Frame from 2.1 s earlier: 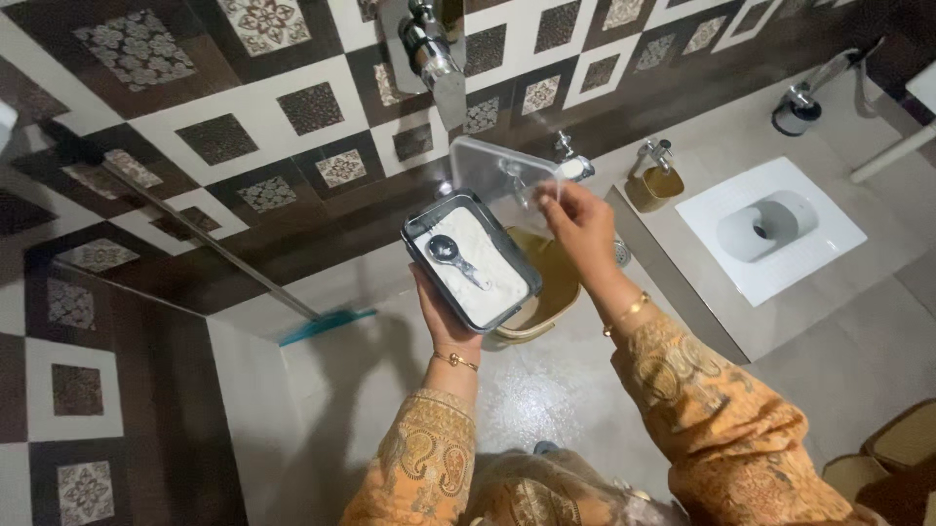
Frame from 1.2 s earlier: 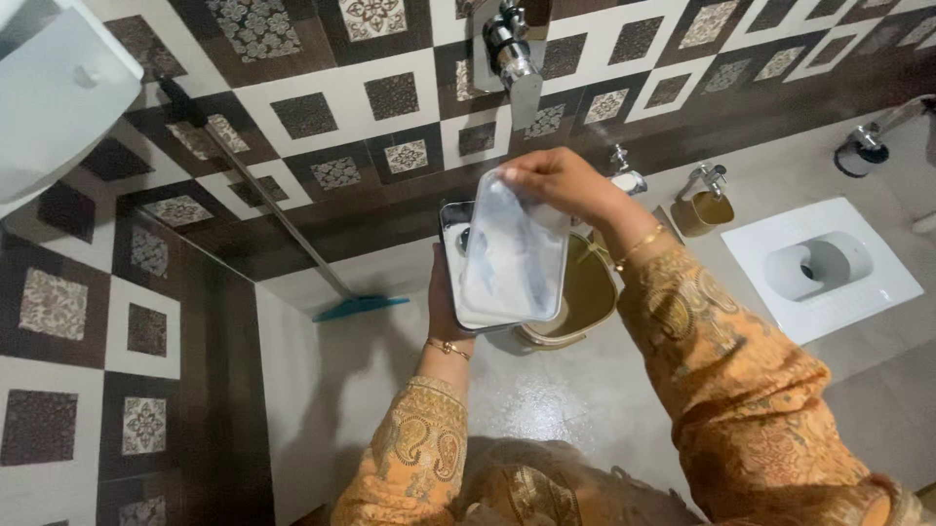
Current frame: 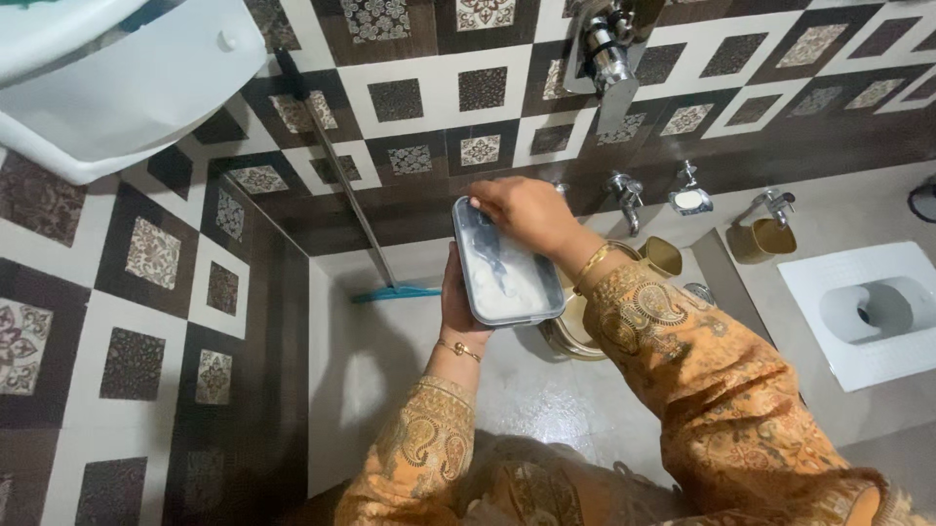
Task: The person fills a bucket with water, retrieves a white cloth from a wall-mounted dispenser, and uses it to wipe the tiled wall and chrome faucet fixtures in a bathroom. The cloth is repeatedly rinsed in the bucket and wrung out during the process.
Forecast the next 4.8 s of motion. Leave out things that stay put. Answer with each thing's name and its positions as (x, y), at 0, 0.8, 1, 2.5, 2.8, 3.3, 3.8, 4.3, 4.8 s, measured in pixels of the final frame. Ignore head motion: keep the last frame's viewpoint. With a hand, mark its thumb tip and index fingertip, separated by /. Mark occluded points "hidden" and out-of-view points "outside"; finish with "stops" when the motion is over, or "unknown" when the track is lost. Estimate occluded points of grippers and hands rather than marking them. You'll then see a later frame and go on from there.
black plastic tub of white powder: (507, 264) (357, 238) (350, 229) (358, 168) (370, 182) (375, 186) (279, 113) (266, 3) outside
clear plastic lid: (507, 260) (353, 231) (346, 224) (354, 161) (367, 175) (371, 180) (272, 106) outside outside
left hand: (452, 245)/(483, 223) (305, 250)/(341, 212) (297, 247)/(336, 212) (287, 169)/(307, 165) (291, 137)/(327, 147) (315, 147)/(327, 165) (202, 97)/(240, 96) outside outside
right hand: (471, 203)/(467, 189) (390, 249)/(407, 207) (381, 243)/(398, 201) (387, 131)/(393, 159) (395, 143)/(406, 162) (391, 146)/(397, 157) (378, 171)/(341, 18) (352, 67)/outside (361, 33)/outside

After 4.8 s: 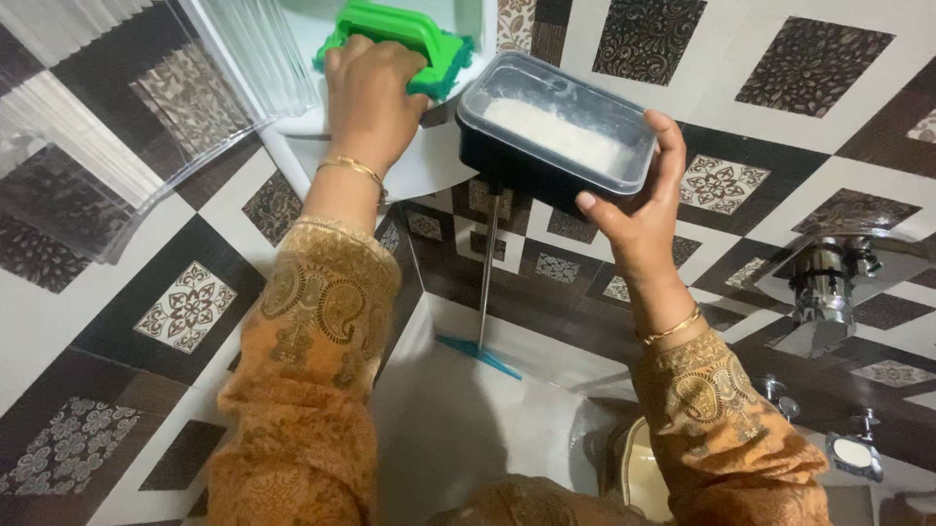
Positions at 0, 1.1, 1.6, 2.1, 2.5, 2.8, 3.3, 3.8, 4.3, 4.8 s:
black plastic tub of white powder: (553, 140) (438, 61) (414, 45) (412, 47) (381, 62) (352, 73) stops
clear plastic lid: (556, 121) (434, 38) (414, 15) (410, 17) (361, 34) (361, 45) (361, 45) hidden hidden hidden
green scrub brush: (398, 44) outside (369, 15) (357, 29) stops
clear ribbed cabinet door: (146, 117) (146, 117) (146, 117) (146, 117) (146, 117) (146, 117) (139, 130) (230, 118) (401, 95) (385, 69)
left hand: (425, 96)/(424, 64) (398, 24)/outside unknown
right hand: (580, 198)/(649, 119) (410, 87)/outside (431, 63)/outside (444, 62)/(482, 3) (442, 90)/(444, 63) (439, 99)/(445, 68) (375, 157)/(376, 128) (401, 171)/(403, 150) (534, 118)/(507, 114) (503, 126)/(524, 73)

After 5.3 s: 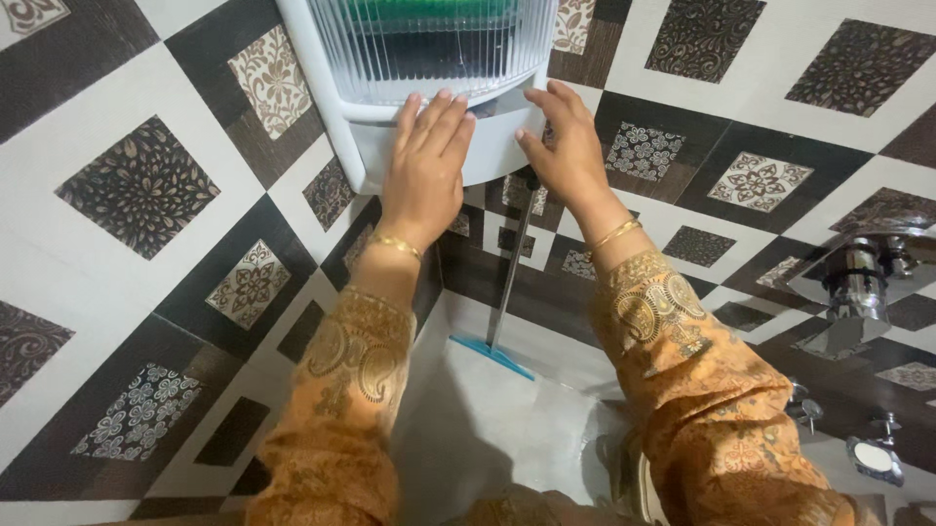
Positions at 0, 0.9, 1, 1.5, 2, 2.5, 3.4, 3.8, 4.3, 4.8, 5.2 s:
frosted white cabinet drawer: (453, 149) (437, 155) (438, 156) (428, 154) (428, 154) (428, 154) (452, 146) stops
white cloth: hidden (439, 124) (439, 124) (439, 124) (431, 123) (444, 120) (503, 219) (488, 220) (493, 241) (555, 275) (651, 338)
left hand: (452, 150)/(469, 119) (467, 189)/(470, 194) (467, 188)/(472, 191) (463, 198)/(469, 199) (461, 200)/(465, 195) (470, 205)/(463, 191) (517, 216)/(500, 161) (516, 192)/(499, 147) (510, 235)/(499, 193) (501, 241)/(534, 241) (603, 311)/(615, 309)
right hand: (521, 136)/(532, 92) (510, 138)/(528, 123) (492, 131)/(513, 111) (423, 136)/(451, 142) (422, 146)/(463, 144) (474, 129)/(476, 117) (568, 152)/(570, 144) (518, 162)/(526, 133) (544, 181)/(546, 154) (633, 247)/(633, 232) (733, 324)/(732, 311)

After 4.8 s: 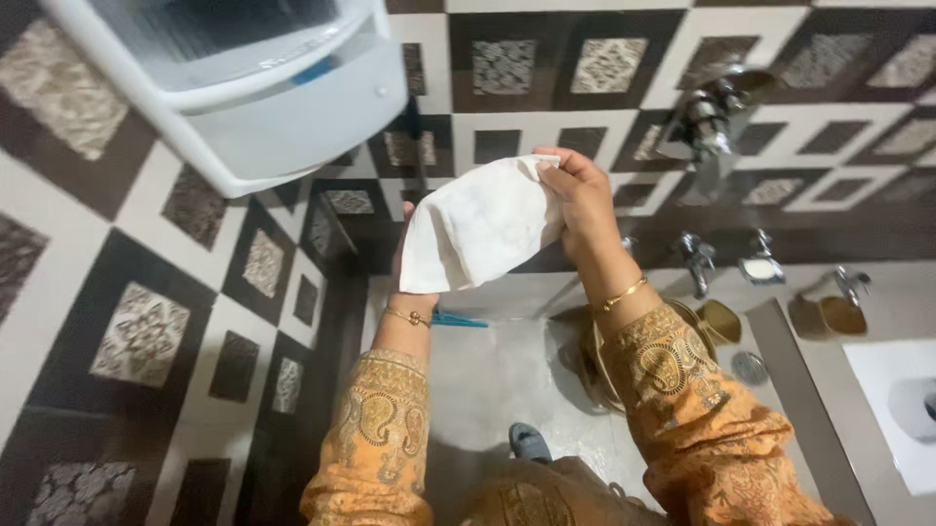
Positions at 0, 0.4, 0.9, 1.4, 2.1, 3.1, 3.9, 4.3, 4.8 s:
white cloth: (480, 224) (589, 249) (732, 305) (829, 378) (769, 369) (661, 361) (601, 371) (615, 383) (601, 372)
left hand: (414, 209)/(447, 196) (537, 240)/(548, 234) (655, 269)/(662, 264) (730, 328)/(730, 322) (755, 358)/(761, 357) (636, 365)/(636, 360) (616, 363)/(618, 357) stops
right hand: (543, 168)/(538, 153) (654, 207)/(649, 196) (838, 301)/(834, 291) outside (790, 387)/(801, 350) (676, 368)/(670, 358) (614, 390)/(611, 384) (588, 405)/(579, 393) (586, 385)/(584, 379)

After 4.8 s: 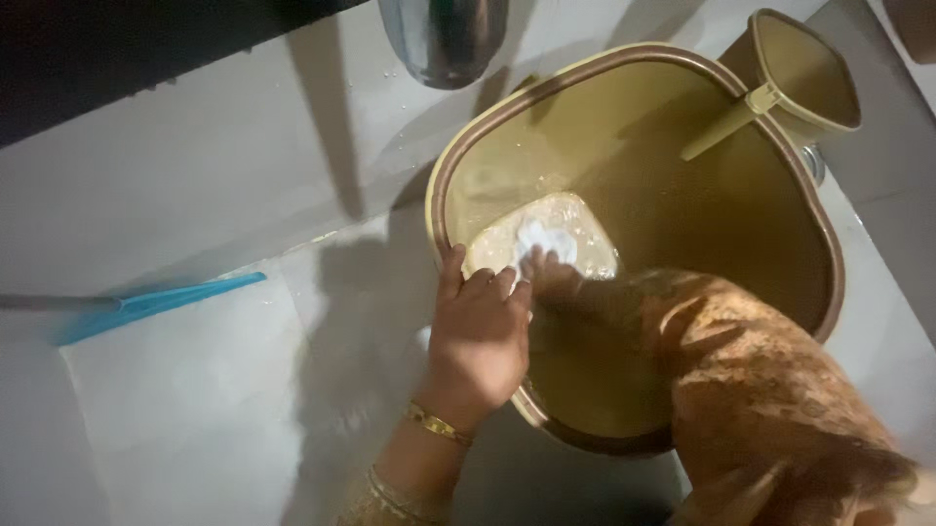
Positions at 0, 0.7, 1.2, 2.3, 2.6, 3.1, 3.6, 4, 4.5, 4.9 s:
white cloth: (546, 245) (554, 258) (559, 267) hidden hidden (603, 261) (541, 259) (544, 255) (620, 294) (699, 319)
left hand: (523, 309)/(525, 284) (519, 306)/(525, 284) (524, 308)/(525, 278) (523, 302)/(532, 271) (524, 296)/(532, 270) (527, 297)/(534, 270) (528, 298)/(540, 269) (535, 306)/(545, 279) (623, 344)/(625, 289) (714, 395)/(715, 357)
right hand: (521, 276)/(517, 263) (535, 324)/(526, 304) (553, 305)/(552, 290) (525, 276)/(518, 238) (537, 329)/(526, 298) (570, 305)/(567, 283) (549, 285)/(546, 268) (532, 248)/(537, 249) (609, 270)/(604, 245) (713, 288)/(709, 267)

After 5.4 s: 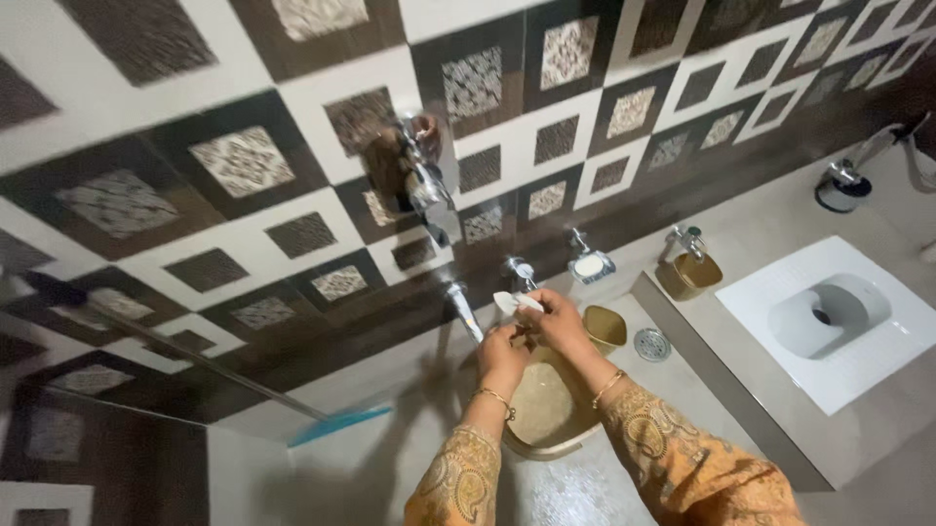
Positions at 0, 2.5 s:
white cloth: (516, 304) outside
left hand: (529, 341)/(521, 329) outside
right hand: (526, 309)/(526, 304) outside

